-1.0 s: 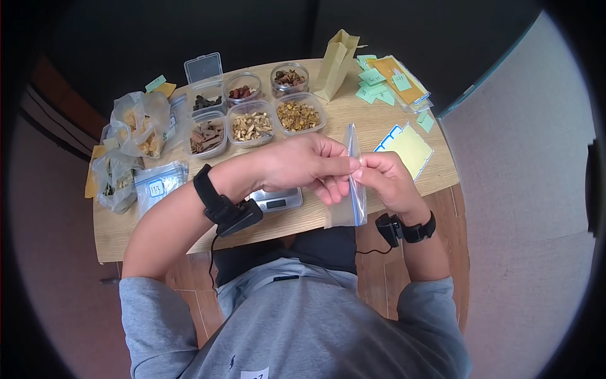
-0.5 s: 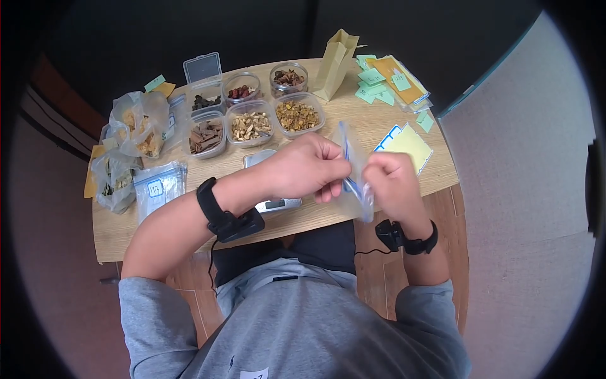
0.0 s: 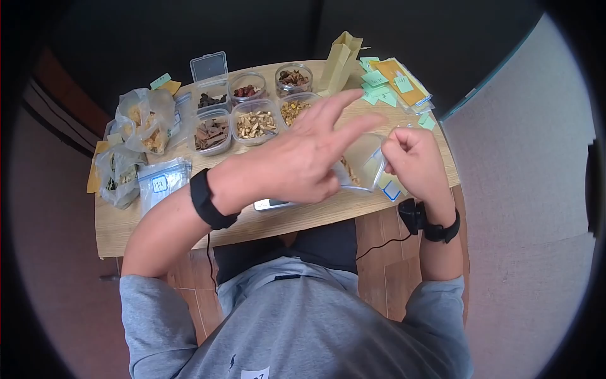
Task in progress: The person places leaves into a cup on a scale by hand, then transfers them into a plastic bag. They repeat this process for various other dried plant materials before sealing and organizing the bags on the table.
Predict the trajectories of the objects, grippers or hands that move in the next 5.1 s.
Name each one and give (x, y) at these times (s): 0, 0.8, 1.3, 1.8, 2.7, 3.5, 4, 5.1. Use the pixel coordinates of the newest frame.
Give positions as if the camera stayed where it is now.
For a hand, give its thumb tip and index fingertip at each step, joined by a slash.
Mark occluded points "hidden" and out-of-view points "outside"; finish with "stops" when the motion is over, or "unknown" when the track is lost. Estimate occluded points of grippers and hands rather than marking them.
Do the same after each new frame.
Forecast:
clear zip bag with blue-bordered 15 g label: (358, 166) (355, 136) (329, 87) (286, 89) (259, 87) (251, 81) (250, 80) (245, 62)
portion of pale dried root slices: (349, 171) (360, 164) (350, 117) (327, 105) (290, 96) (256, 127) hidden hidden
left hand: (340, 165)/(366, 127) (374, 100)/(347, 119) (316, 44)/(303, 69) (250, 74)/(254, 85) (227, 100)/(230, 93) (219, 100)/(227, 105) (219, 100)/(226, 105) (210, 97)/(213, 99)
right hand: (386, 144)/(389, 159) (425, 102)/(384, 104) (333, 132)/(328, 122) (319, 119)/(318, 114) (308, 85)/(302, 78) (296, 57)/(296, 60) (289, 56)/(288, 60) (272, 98)/(277, 89)

